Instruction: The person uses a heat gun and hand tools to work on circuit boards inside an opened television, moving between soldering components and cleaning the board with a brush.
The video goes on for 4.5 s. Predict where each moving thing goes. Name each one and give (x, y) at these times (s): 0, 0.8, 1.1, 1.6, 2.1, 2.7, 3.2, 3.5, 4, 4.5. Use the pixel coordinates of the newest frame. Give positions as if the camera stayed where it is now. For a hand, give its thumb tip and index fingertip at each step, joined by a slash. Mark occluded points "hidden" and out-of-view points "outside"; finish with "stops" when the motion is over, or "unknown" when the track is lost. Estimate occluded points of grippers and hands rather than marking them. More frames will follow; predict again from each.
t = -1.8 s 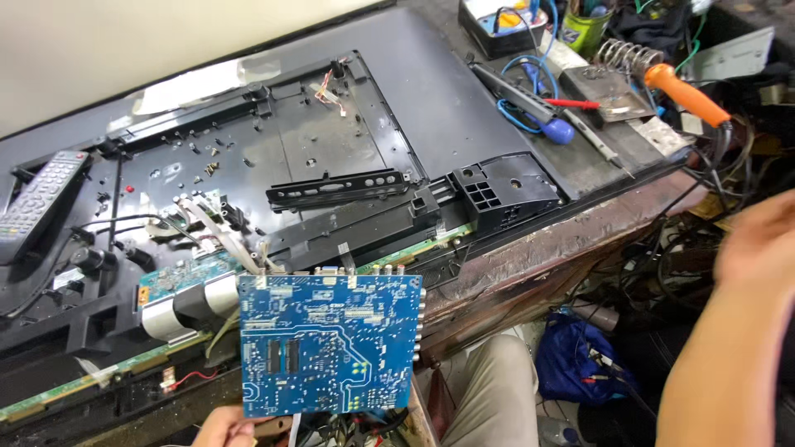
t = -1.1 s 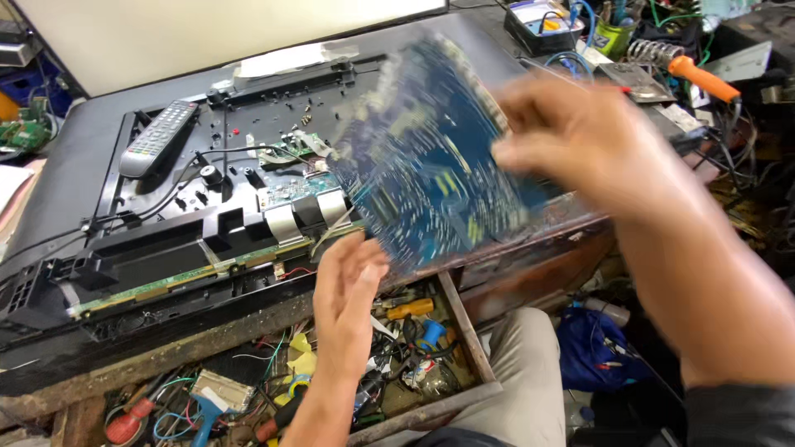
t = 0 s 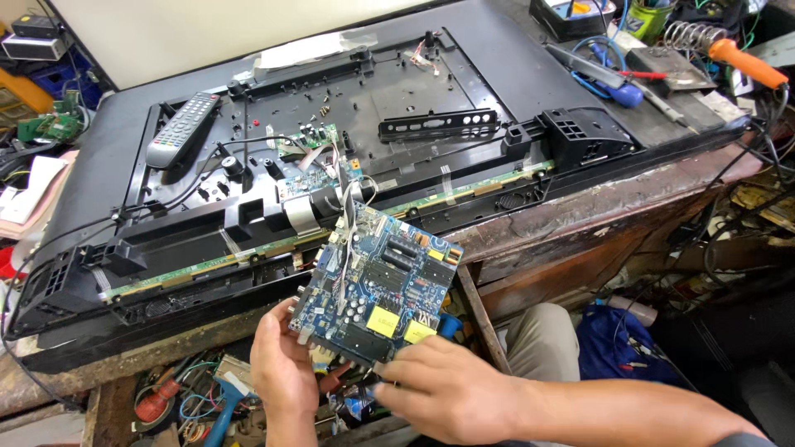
blue circuit board: (376, 291) (372, 289) (374, 288) (374, 289) (354, 268) (359, 270) stops
left hand: (267, 325)/(293, 306) (313, 350)/(288, 319) (321, 350)/(289, 320) (323, 350)/(296, 325) (297, 324)/(267, 296) (302, 323)/(274, 294) (291, 357)/(297, 356) (293, 358)/(304, 355) (296, 356)/(307, 350) (296, 356)/(308, 349)
right hand: (390, 419)/(379, 398) (456, 345)/(456, 342) (456, 330)/(457, 332) (470, 268)/(459, 259) (446, 269)/(446, 259) (451, 317)/(445, 309) (436, 439)/(431, 395) stops

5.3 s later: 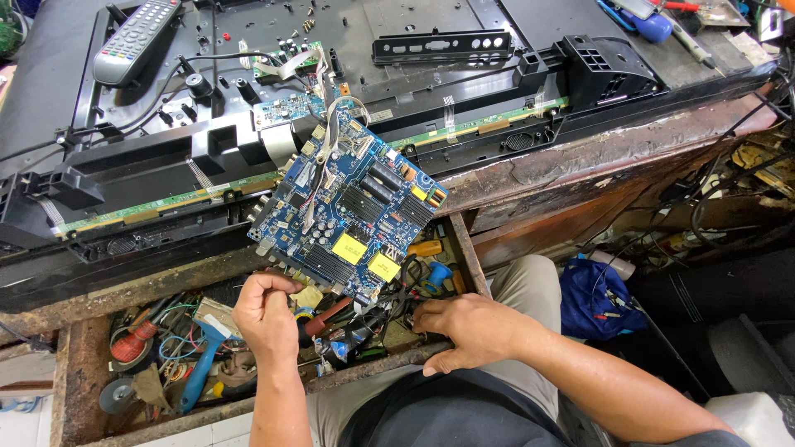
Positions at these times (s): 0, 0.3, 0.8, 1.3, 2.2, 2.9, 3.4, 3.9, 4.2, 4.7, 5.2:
blue-handled paintbrush: (210, 344) (210, 344) (210, 344) (210, 344) (210, 344) (210, 344) (210, 344) (212, 340) (184, 346) (220, 369) (434, 341)
left hand: (281, 301)/(293, 293) (279, 300)/(293, 292) (280, 301)/(295, 292) (281, 301)/(295, 291) (402, 287)/(342, 213) (292, 309)/(282, 312) (248, 354)/(246, 357) (233, 359)/(205, 352) (186, 379)/(177, 351) (232, 343)/(234, 350) (298, 307)/(274, 296)
right hand: (426, 380)/(417, 337) (426, 380)/(417, 336) (426, 380)/(416, 337) (425, 380)/(416, 338) (425, 382)/(419, 341) (455, 282)/(452, 274) (419, 302)/(407, 295) (399, 380)/(398, 367) (335, 408)/(327, 391) (262, 361)/(261, 336) (426, 343)/(438, 325)

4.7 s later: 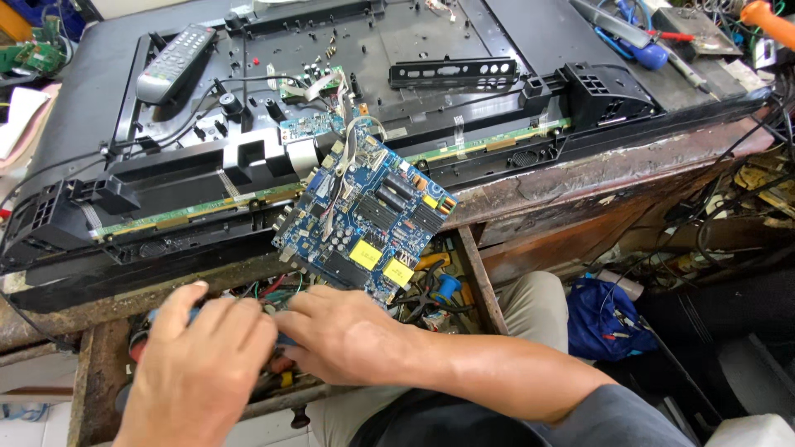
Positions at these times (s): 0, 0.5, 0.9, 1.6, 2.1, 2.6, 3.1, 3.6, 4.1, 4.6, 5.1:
blue circuit board: (365, 221) (365, 221) (362, 222) (370, 223) (370, 224) (373, 224) (375, 223) (374, 222) (358, 232) (328, 242) (339, 144)
blue-handled paintbrush: (271, 333) (450, 312) (454, 239) (426, 231) (436, 232) (456, 292) (463, 300) (422, 309) stops
left hand: (257, 336)/(258, 343) (314, 309)/(291, 299) (366, 299)/(363, 305) (379, 297)/(372, 297) (377, 300)/(370, 296) (377, 298)/(368, 296) (377, 299)/(371, 294) (297, 282)/(278, 259) (278, 262)/(260, 244) (213, 230)/(221, 191) (251, 107)/(231, 41)
right hand: (283, 355)/(283, 332) (440, 337)/(451, 322) (437, 266)/(442, 231) (422, 258)/(423, 240) (431, 256)/(439, 250) (470, 302)/(478, 302) (465, 311)/(480, 306) (463, 289)/(441, 283) (458, 213)/(450, 210) (442, 239)/(440, 228) (424, 254)/(423, 238)

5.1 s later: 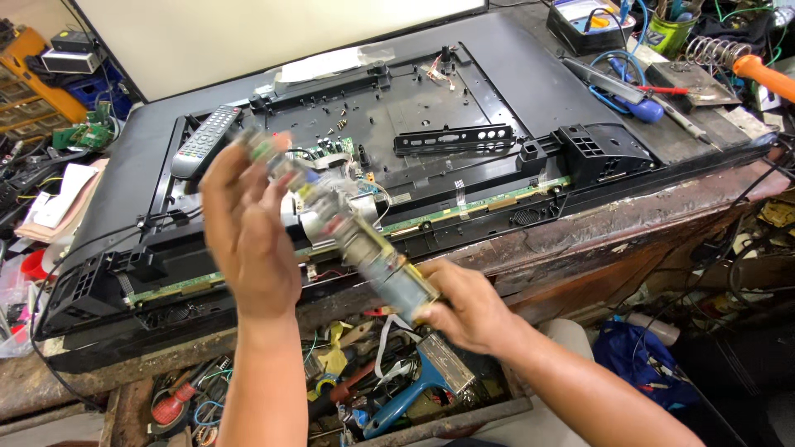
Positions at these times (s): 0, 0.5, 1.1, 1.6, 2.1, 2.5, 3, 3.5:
blue circuit board: (342, 226) (438, 239) (411, 204) (401, 85) (476, 251) (407, 285) (407, 275) (397, 283)
left hand: (259, 213)/(245, 156) (447, 160)/(458, 140) (436, 124)/(446, 107) outside/(350, 13) (382, 248)/(386, 227) (392, 249)/(371, 225) (382, 249)/(365, 222) outside/(261, 445)
right hand: (426, 323)/(427, 303) (373, 358)/(394, 368) (432, 278)/(421, 266) (426, 53)/(451, 50) (532, 234)/(532, 238) (457, 323)/(458, 327) (470, 314)/(457, 323) (510, 445)/(504, 415)

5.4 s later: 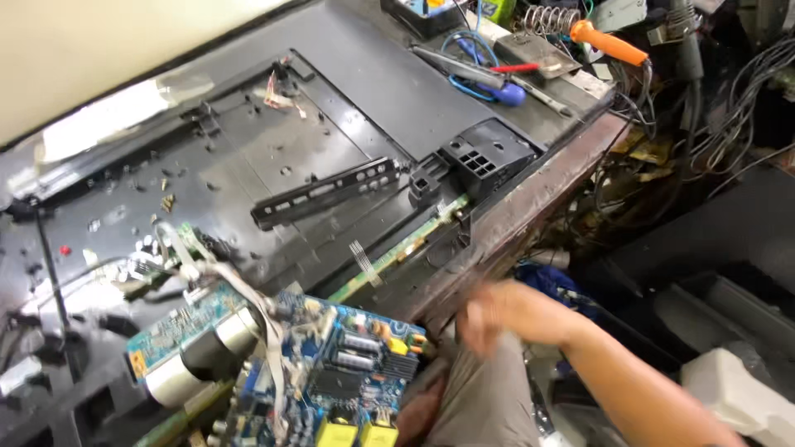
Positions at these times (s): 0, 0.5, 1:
right hand: (480, 328)/(478, 352) (450, 266)/(437, 270) (446, 269)/(452, 298)

